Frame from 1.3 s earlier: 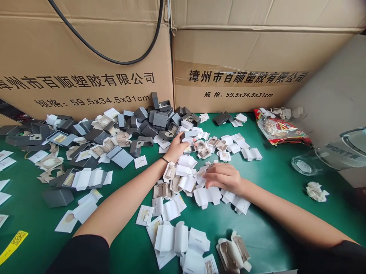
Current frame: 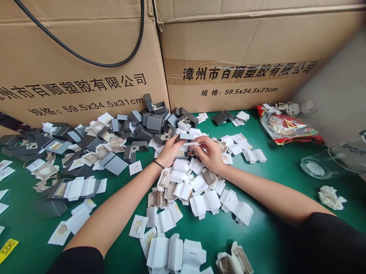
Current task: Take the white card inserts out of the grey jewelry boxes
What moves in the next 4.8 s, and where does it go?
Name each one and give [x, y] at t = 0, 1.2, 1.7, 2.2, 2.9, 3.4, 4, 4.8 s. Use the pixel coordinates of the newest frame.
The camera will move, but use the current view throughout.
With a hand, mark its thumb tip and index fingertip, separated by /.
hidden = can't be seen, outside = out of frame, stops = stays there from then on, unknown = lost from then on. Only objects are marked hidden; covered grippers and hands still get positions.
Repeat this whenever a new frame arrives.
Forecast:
grey jewelry box: [185, 142] [188, 138] [190, 138] [190, 143] [190, 145] [181, 146] [180, 145] [195, 158]
small white card insert: [193, 145] hidden hidden hidden hidden [179, 144] [180, 145] [194, 135]
left hand: [186, 140]/[187, 139] [187, 140]/[191, 141] [189, 141]/[191, 143] [193, 147]/[195, 145] [194, 148]/[196, 145] [181, 139]/[183, 136] [182, 139]/[184, 135] [196, 164]/[201, 160]
right hand: [196, 146]/[195, 146] [200, 142]/[193, 141] [200, 142]/[194, 142] [199, 141]/[200, 137] [196, 145]/[195, 141] [190, 150]/[189, 150] [194, 146]/[191, 146] [203, 137]/[199, 131]

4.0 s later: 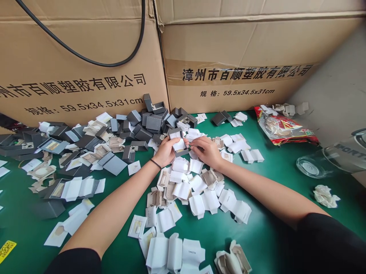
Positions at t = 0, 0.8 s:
grey jewelry box: [180, 145] [194, 158]
small white card insert: [180, 145] [193, 135]
left hand: [181, 139]/[184, 135] [195, 164]/[200, 160]
right hand: [193, 146]/[190, 146] [202, 137]/[199, 131]

